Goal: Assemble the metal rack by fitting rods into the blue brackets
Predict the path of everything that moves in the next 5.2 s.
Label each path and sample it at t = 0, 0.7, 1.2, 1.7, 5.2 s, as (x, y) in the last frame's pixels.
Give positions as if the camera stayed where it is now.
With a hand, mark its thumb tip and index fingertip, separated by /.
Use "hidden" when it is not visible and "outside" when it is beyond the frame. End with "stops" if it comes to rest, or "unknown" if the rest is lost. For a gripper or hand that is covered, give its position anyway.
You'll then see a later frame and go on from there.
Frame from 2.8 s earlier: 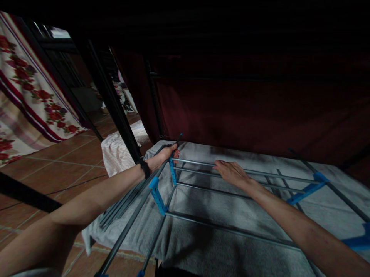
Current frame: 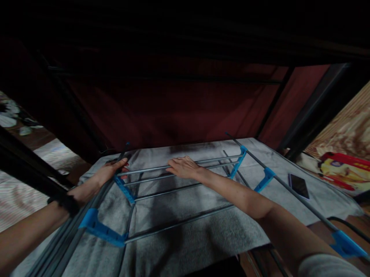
metal rack with blue brackets: (188, 200) (189, 194) (186, 195) (183, 195) (178, 205)
left hand: (130, 159)/(127, 164) (201, 162)/(201, 155) (224, 158)/(224, 159) (221, 159)/(223, 160) (100, 161)/(104, 171)
right hand: (168, 171)/(171, 168) (244, 142)/(240, 147) (239, 147)/(236, 149) (236, 147)/(234, 149) (227, 157)/(227, 153)

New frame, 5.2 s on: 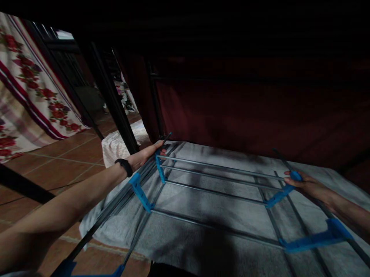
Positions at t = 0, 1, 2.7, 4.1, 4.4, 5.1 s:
left hand: (163, 142)/(164, 150) (171, 143)/(171, 150) (173, 142)/(173, 149) (168, 136)/(174, 147) (168, 137)/(174, 147) (171, 140)/(174, 147)
right hand: (283, 179)/(284, 174) (292, 181)/(294, 177) (304, 169)/(294, 173) unknown

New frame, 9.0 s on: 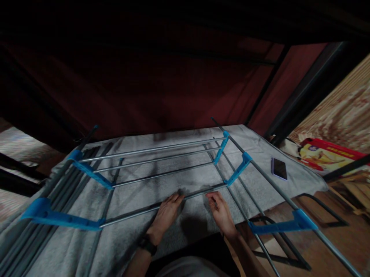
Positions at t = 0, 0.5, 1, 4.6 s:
metal rack with blue brackets: (169, 185) (172, 182) (172, 175) (170, 178)
left hand: (173, 206)/(185, 198) (177, 200)/(187, 195) (177, 191)/(186, 186) (169, 189)/(176, 175)
right hand: (210, 199)/(206, 198) (220, 197)/(216, 195) (220, 195)/(216, 193) unknown

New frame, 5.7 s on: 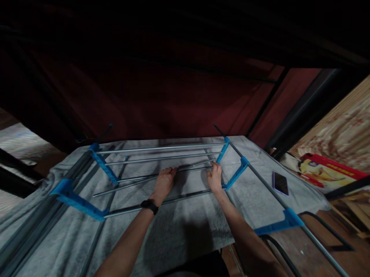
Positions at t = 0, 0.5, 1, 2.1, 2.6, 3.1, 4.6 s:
gray metal rod: (159, 176) (162, 173) (162, 172) (165, 172) (170, 173) stops
left hand: (171, 176)/(177, 169) (175, 173)/(181, 167) (175, 172)/(181, 166) (175, 170)/(183, 165) (176, 171)/(182, 165) (170, 173)/(176, 165) (117, 183)/(117, 175)
right hand: (210, 171)/(210, 163) (218, 164)/(219, 159) (217, 162)/(216, 159) unknown

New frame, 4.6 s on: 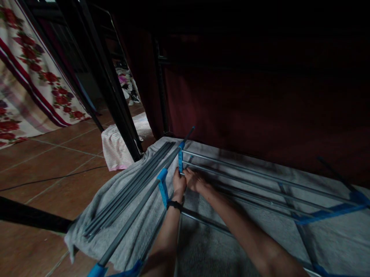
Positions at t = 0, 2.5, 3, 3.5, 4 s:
right hand: (187, 177)/(183, 176) (180, 173)/(182, 174) (181, 172)/(182, 173) stops

